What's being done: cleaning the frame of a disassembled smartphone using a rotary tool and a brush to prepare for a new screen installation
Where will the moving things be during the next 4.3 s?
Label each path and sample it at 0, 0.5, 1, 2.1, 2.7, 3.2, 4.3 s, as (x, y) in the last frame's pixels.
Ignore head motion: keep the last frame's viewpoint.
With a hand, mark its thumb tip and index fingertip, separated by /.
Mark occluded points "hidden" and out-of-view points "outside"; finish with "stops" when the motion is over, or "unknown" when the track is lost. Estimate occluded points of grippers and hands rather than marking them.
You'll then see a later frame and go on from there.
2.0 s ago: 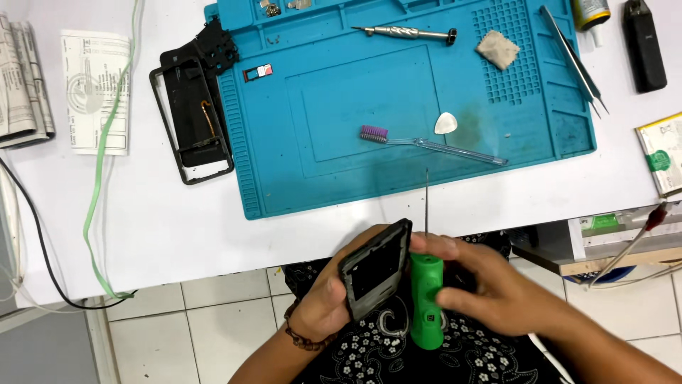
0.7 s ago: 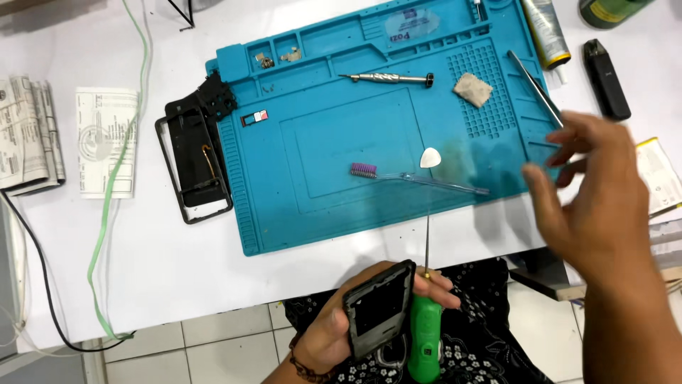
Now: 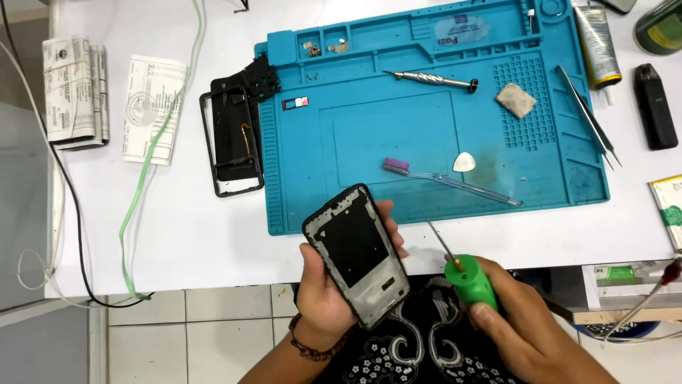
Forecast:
disassembled smartphone frame: (356, 256) (351, 250) (354, 246) (363, 246) (359, 246) (346, 241) (360, 255)
green rotary tool: (474, 288) (446, 290) (440, 283) (431, 277) (429, 276) (430, 278) (506, 235)
left hand: (306, 248)/(385, 205) (305, 264)/(359, 199) (322, 284)/(342, 204) (345, 291)/(358, 211) (341, 294)/(347, 205) (314, 287)/(317, 204) (320, 216)/(396, 208)
right hand: (475, 302)/(451, 265) (444, 302)/(431, 266) (437, 297)/(427, 263) (430, 292)/(419, 255) (426, 289)/(410, 254) (429, 293)/(416, 255) (499, 255)/(502, 208)

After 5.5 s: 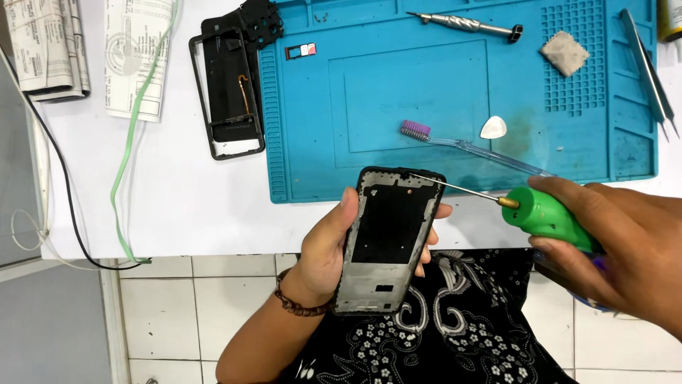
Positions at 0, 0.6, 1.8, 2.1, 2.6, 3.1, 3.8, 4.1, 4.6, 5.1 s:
disassembled smartphone frame: (389, 240) (389, 240) (392, 239) (395, 238) (393, 242) (324, 186) (303, 198) (317, 199) (304, 199) (350, 207)
green rotary tool: (551, 221) (551, 220) (538, 213) (533, 210) (538, 202) (501, 243) (479, 255) (470, 246) (457, 240) (446, 215)
left hand: (351, 193)/(432, 191) (353, 191)/(433, 201) (358, 190)/(438, 197) (365, 190)/(438, 194) (372, 191)/(442, 206) (248, 195)/(342, 122) (220, 230)/(305, 131) (243, 230)/(315, 137) (241, 248)/(301, 137) (289, 228)/(362, 144)
right hand: (540, 248)/(537, 183) (541, 249)/(535, 181) (530, 245)/(527, 177) (526, 238)/(523, 175) (530, 236)/(528, 159) (500, 265)/(486, 222) (472, 270)/(471, 229) (463, 260)/(463, 219) (453, 255)/(455, 214) (438, 232)/(442, 188)

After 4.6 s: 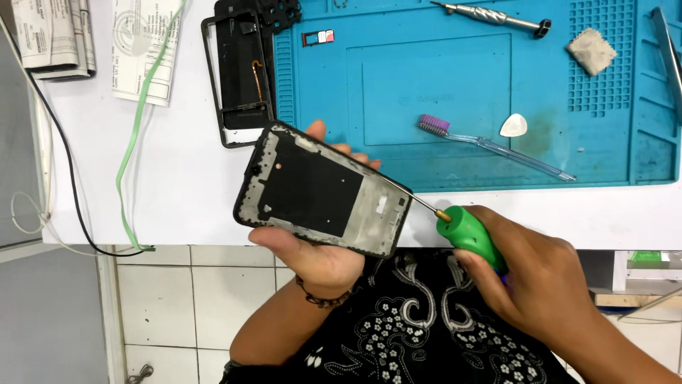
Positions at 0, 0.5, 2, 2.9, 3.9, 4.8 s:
disassembled smartphone frame: (322, 191) (367, 202) (353, 159) (417, 112) (432, 115) (450, 115)
green rotary tool: (473, 239) (466, 212) (622, 106) stops
clear toothbrush with purple bristles: (494, 147) (494, 147) (614, 85) (633, 60) stops
left hand: (257, 240)/(319, 127) (305, 221)/(381, 137) (304, 124)/(374, 114) (380, 93)/(423, 72) (423, 124)/(400, 64) (427, 167)/(386, 77)
right hand: (465, 253)/(469, 212) (454, 230)/(460, 185) (645, 113)/(645, 98) (408, 205)/(466, 99) (460, 152)/(459, 110) (471, 159)/(490, 52)

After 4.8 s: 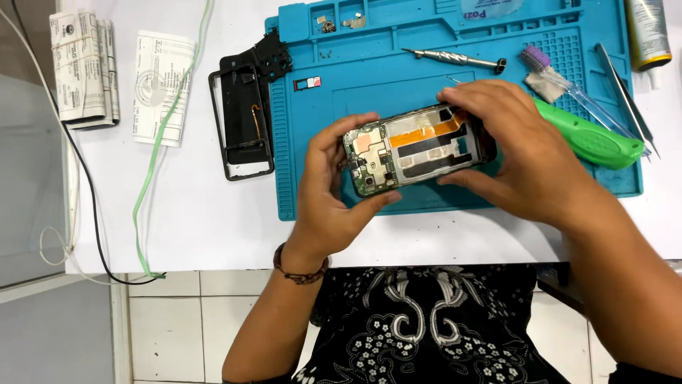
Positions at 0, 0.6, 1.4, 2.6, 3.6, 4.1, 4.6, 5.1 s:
disassembled smartphone frame: (416, 148) (377, 165) (385, 182) (389, 185) (389, 185) (387, 186) (385, 187) (379, 188)
left hand: (398, 193)/(357, 120) (367, 158)/(361, 119) (385, 174)/(360, 113) (389, 178)/(362, 117) (384, 170)/(361, 117) (382, 171)/(360, 116) (381, 169)/(359, 111) (386, 172)/(353, 107)
right hand: (442, 184)/(445, 95) (396, 219)/(412, 156) (407, 162)/(410, 155) (411, 160)/(413, 159) (410, 162)/(412, 156) (403, 165)/(409, 166) (404, 164)/(407, 174) (399, 171)/(399, 178)

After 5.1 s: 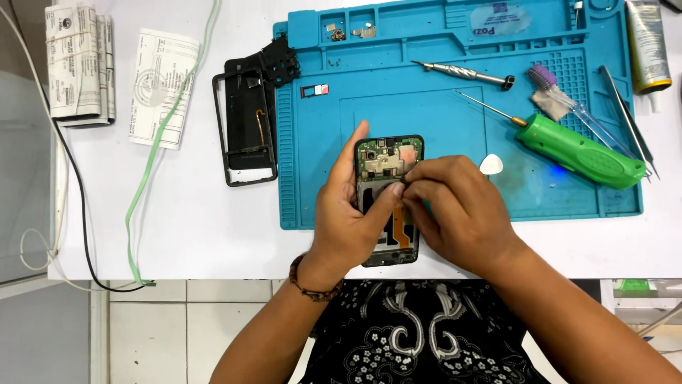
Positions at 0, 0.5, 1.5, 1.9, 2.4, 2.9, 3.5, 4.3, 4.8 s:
disassembled smartphone frame: (388, 201) (390, 199) (390, 200) (389, 198) (393, 199) (394, 198) (381, 179) (391, 119) (408, 114)
left hand: (395, 184)/(364, 118) (401, 190)/(363, 126) (400, 190)/(362, 125) (393, 185)/(360, 126) (390, 186)/(366, 130) (388, 188)/(367, 133) (368, 169)/(336, 121) (380, 157)/(351, 52) (361, 118)/(350, 72)
right hand: (408, 184)/(408, 191) (406, 172)/(407, 171) (403, 170)/(402, 173) (439, 170)/(446, 133) (409, 184)/(416, 144) (407, 181)/(416, 172) (391, 238)/(427, 166) (427, 182)/(426, 95) (462, 138)/(426, 110)

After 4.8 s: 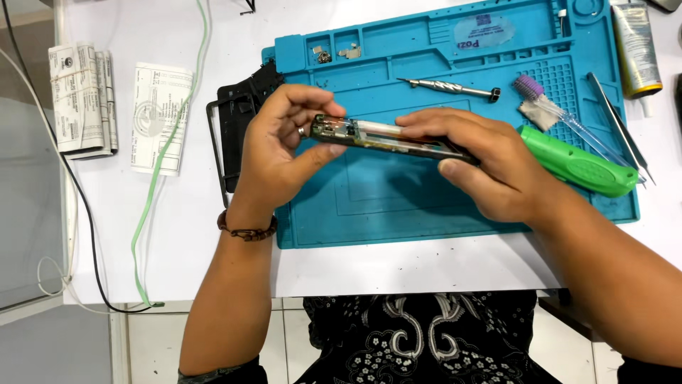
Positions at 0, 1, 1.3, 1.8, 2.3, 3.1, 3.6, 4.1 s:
disassembled smartphone frame: (389, 139) (380, 122) (381, 136) (387, 123) (388, 122) (386, 119) (378, 159) (381, 160)
left hand: (343, 144)/(330, 101) (349, 124)/(341, 70) (345, 126)/(345, 82) (352, 130)/(344, 91) (356, 133)/(341, 83) (357, 132)/(330, 77) (376, 184)/(382, 120) (380, 202)/(366, 133)
right hand: (442, 161)/(407, 133) (411, 162)/(395, 139) (396, 174)/(371, 150) (423, 147)/(403, 120) (422, 146)/(402, 117) (417, 156)/(406, 109) (429, 160)/(397, 122) (410, 180)/(404, 124)

